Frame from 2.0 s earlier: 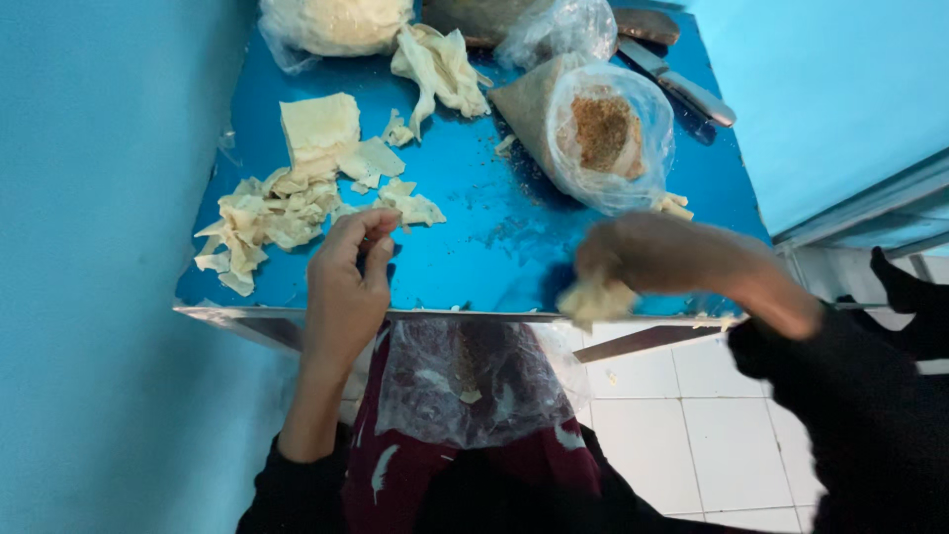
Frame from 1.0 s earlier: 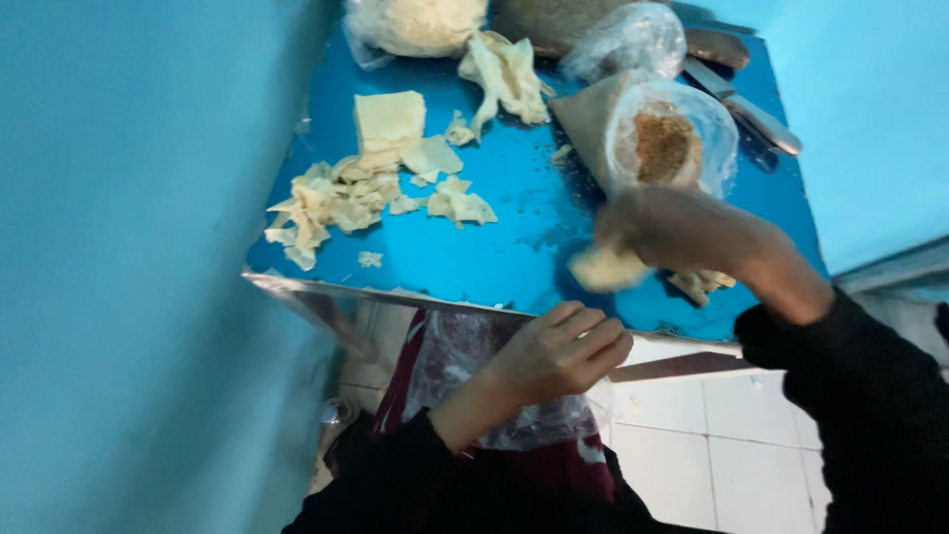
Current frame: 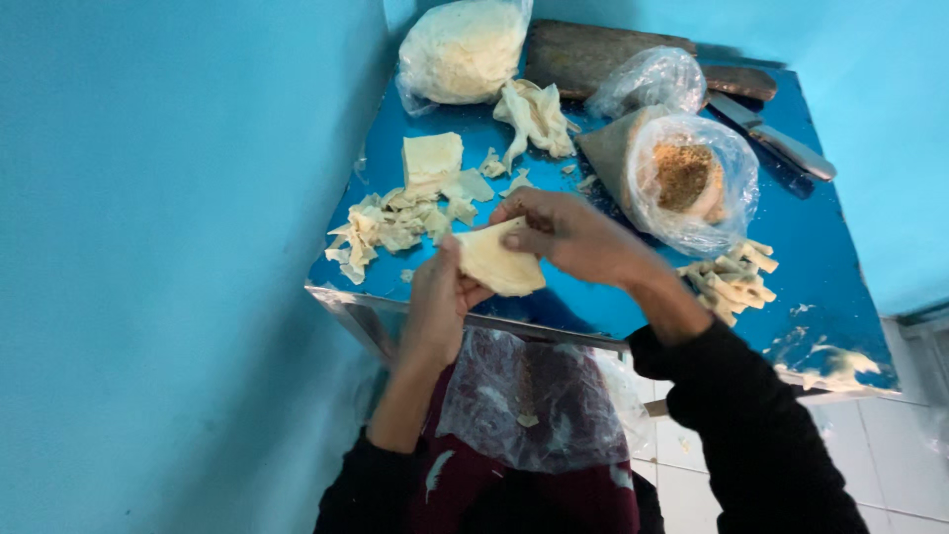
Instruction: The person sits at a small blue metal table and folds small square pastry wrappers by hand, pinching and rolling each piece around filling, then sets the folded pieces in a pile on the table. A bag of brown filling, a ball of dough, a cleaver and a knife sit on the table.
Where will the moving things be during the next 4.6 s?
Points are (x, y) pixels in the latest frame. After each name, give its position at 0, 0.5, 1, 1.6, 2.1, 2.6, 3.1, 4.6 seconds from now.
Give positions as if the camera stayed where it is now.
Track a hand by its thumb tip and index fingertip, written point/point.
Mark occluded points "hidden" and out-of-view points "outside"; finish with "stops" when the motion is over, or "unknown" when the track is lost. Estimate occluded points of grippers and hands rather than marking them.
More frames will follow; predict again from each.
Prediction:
stack of fan-shaped pastry wrappers: (500, 258) (503, 266) (484, 263) (450, 257) stops
thin pastry wrapper: hidden hidden (595, 245) (612, 304) (612, 304) (596, 316) stops
left hand: (444, 238)/(486, 240) (507, 274)/(505, 243) (465, 259)/(457, 236) (581, 345)/(585, 325) (575, 351)/(575, 331) (575, 351)/(577, 333) (574, 347)/(574, 333) (570, 316)/(557, 313)
right hand: (499, 243)/(491, 225) (523, 270)/(516, 259) (621, 239)/(615, 237) (760, 353)/(736, 311) (854, 408)/(805, 362) (634, 325)/(589, 283) (720, 248)/(687, 227) (640, 321)/(640, 286)

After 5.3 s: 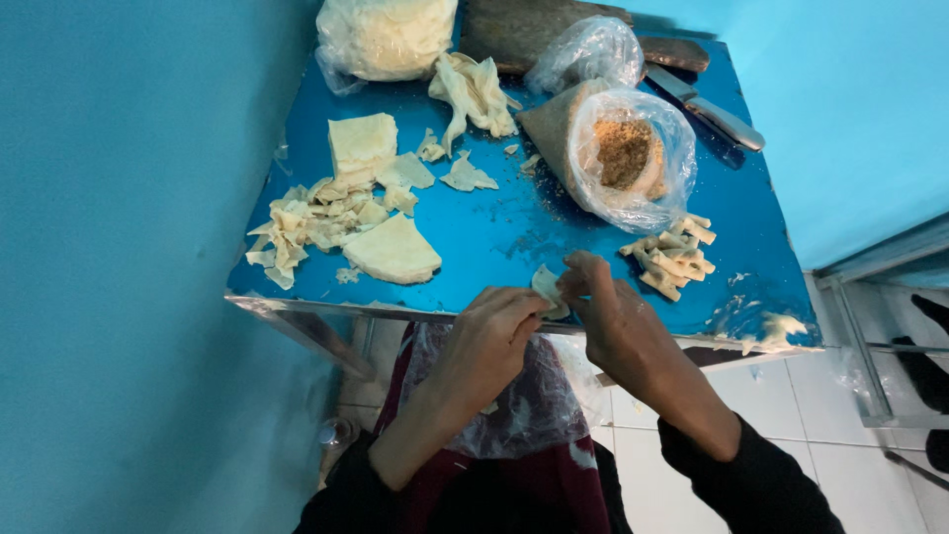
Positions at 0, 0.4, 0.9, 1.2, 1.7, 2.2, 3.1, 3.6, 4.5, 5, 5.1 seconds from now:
thin pastry wrapper: hidden hidden hidden hidden hidden hidden (386, 231) (403, 229) (512, 297) (527, 304) (529, 306)
left hand: (538, 320)/(544, 302) (531, 298)/(535, 292) (532, 315)/(537, 303) (536, 283)/(534, 285) (528, 307)/(533, 296) (554, 301)/(533, 248) (383, 288)/(367, 243) (408, 286)/(407, 250) (503, 304)/(507, 266) (521, 330)/(528, 291) (519, 334)/(524, 295)
right hand: (580, 306)/(573, 262) (559, 304)/(559, 255) (568, 307)/(563, 266) (557, 281)/(551, 229) (565, 290)/(561, 248) (579, 326)/(560, 260) (404, 249)/(400, 209) (428, 224)/(439, 199) (523, 300)/(547, 268) (541, 319)/(564, 291) (543, 323)/(564, 295)

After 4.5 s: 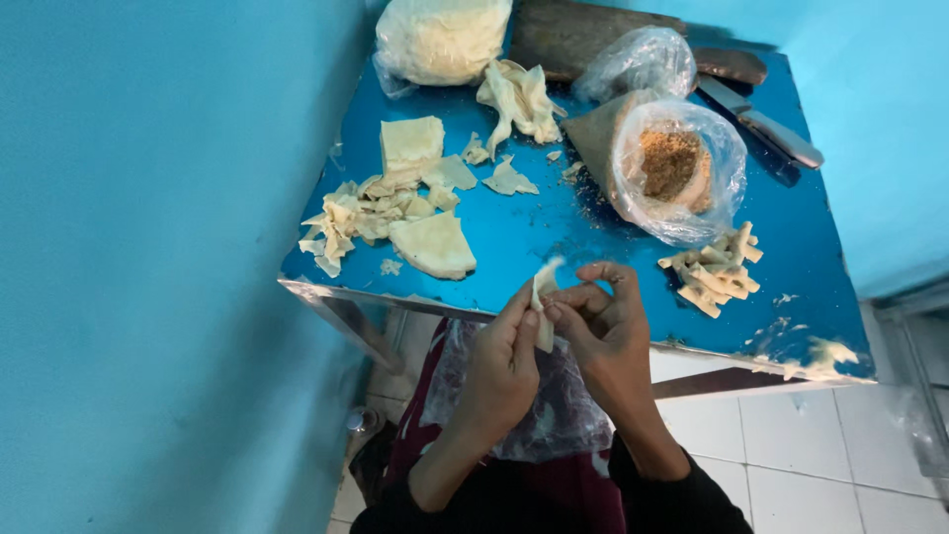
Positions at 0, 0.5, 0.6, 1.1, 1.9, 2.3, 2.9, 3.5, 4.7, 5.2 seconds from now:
thin pastry wrapper: (546, 301) (560, 309) (562, 312) (560, 315) (573, 330) (575, 332) (585, 330) (585, 357) (570, 351) (574, 359)
left hand: (536, 307)/(542, 271) (552, 334)/(561, 297) (550, 339)/(557, 300) (550, 347)/(553, 309) (564, 353)/(577, 331) (565, 352)/(577, 356) (577, 359)/(590, 329) (575, 355)/(574, 355) (567, 360)/(565, 360) (566, 362)/(562, 357)
right hand: (556, 305)/(582, 275) (573, 326)/(598, 300) (575, 330)/(598, 303) (568, 345)/(596, 313) (583, 348)/(608, 324) (586, 348)/(610, 322) (596, 355)/(620, 327) (603, 360)/(632, 334) stops

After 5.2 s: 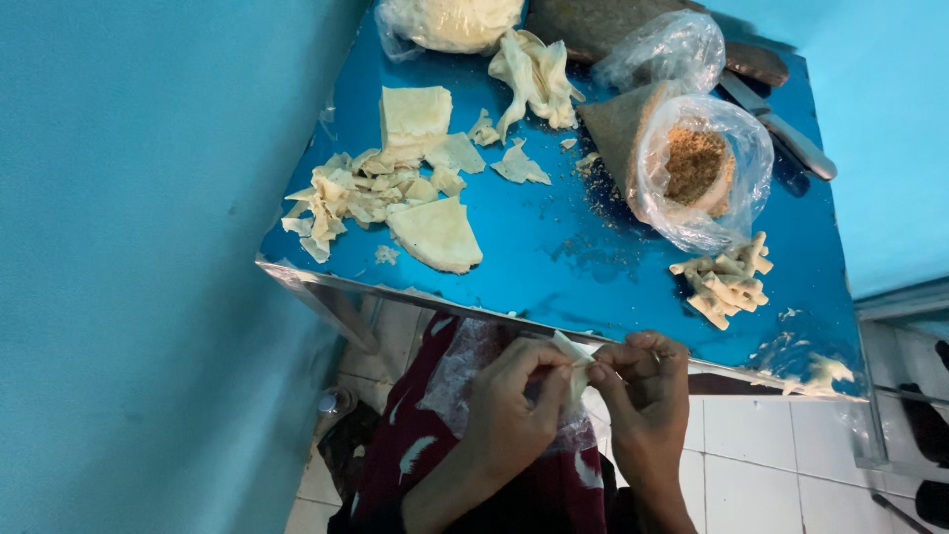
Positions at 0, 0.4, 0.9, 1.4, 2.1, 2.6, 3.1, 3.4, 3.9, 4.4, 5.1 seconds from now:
thin pastry wrapper: (575, 365) (572, 372) (584, 386) (585, 295) (587, 305) (597, 273) (597, 293) stops
thin pastry wrapper: hidden hidden (548, 374) (512, 310) (505, 269) (501, 240) stops
left hand: (566, 368)/(563, 362) (563, 364)/(556, 350) (535, 360)/(532, 349) (528, 320)/(515, 300) (545, 307)/(556, 288) (578, 299)/(572, 282) (558, 331)/(561, 305) (548, 344)/(557, 320) (552, 342)/(568, 322) stops
right hand: (596, 370)/(632, 341) (590, 377)/(622, 341) (609, 388)/(623, 355) (594, 305)/(613, 256) (601, 285)/(609, 237) (624, 266)/(652, 228) (841, 396)/(819, 350) (850, 426)/(823, 367) (688, 327)/(642, 285) (650, 322)/(613, 285) (667, 172)/(678, 133)

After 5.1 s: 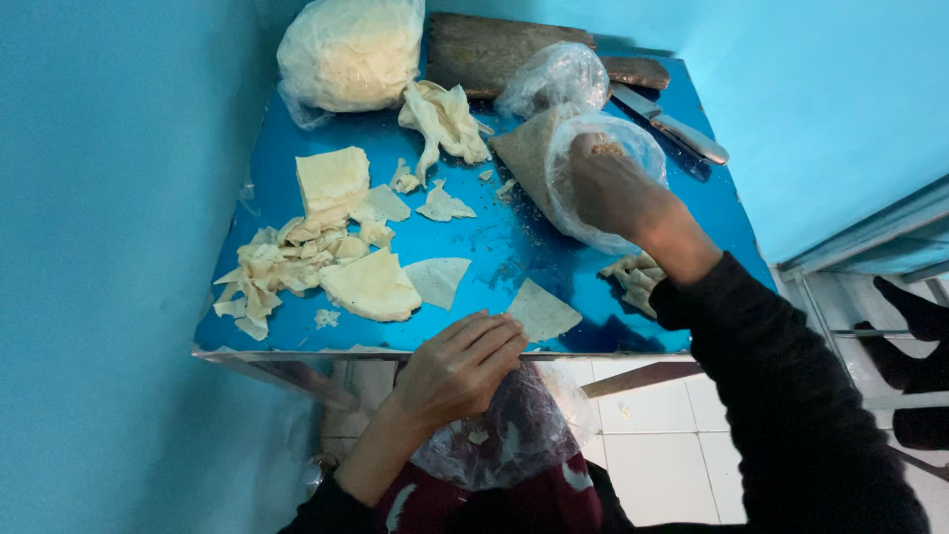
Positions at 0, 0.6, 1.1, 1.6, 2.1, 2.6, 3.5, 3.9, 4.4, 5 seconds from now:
thin pastry wrapper: (541, 311) (541, 311) (529, 312) (541, 310) (536, 304) (538, 302) (532, 289) (530, 298) (523, 278) (639, 285)
thin pastry wrapper: (437, 279) (437, 279) (437, 279) (437, 279) (437, 279) (437, 279) (437, 279) (437, 279) (449, 270) (520, 290)
left hand: (511, 360)/(521, 337) (506, 329)/(490, 321) (504, 322)/(493, 321) (520, 318)/(514, 312) (518, 336)/(531, 319) (516, 312)/(522, 299) (510, 312)/(516, 299) (511, 338)/(513, 317) (455, 275)/(443, 246) (511, 273)/(506, 261)
right hand: (583, 183)/(583, 147) (582, 227)/(594, 196) (562, 322)/(544, 283) (581, 314)/(571, 265) (566, 323)/(550, 272) (541, 300)/(528, 242) (550, 301)/(543, 259) (565, 320)/(550, 280) (562, 295)/(537, 227) (610, 273)/(635, 217)

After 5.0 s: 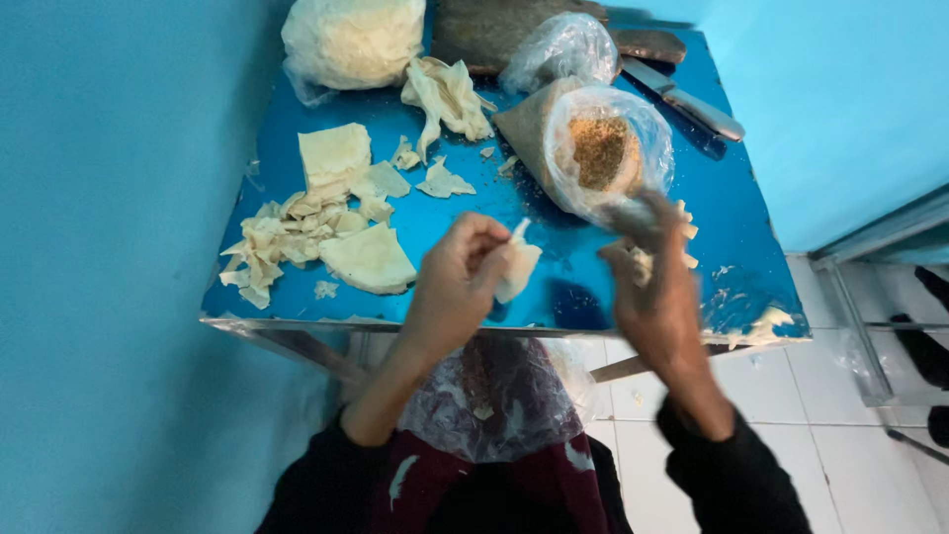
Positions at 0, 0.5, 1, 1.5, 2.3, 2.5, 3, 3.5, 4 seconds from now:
thin pastry wrapper: (515, 266) (530, 274) (535, 284) (528, 289) (529, 290) (529, 290) (516, 292) (533, 287) (533, 285)
left hand: (509, 250)/(505, 239) (518, 282)/(500, 253) (506, 337)/(512, 305) (502, 334)/(505, 309) (498, 330)/(497, 312) (495, 314)/(487, 302) (498, 308)/(487, 302) (502, 301)/(493, 297) (513, 305)/(516, 296)
right hand: (611, 252)/(637, 194) (556, 253)/(570, 194) (591, 288)/(531, 257) (580, 279)/(528, 259) (575, 157)/(591, 120) (579, 151)/(591, 117) (524, 293)/(524, 259) (576, 293)/(562, 247) (575, 294)/(556, 244)

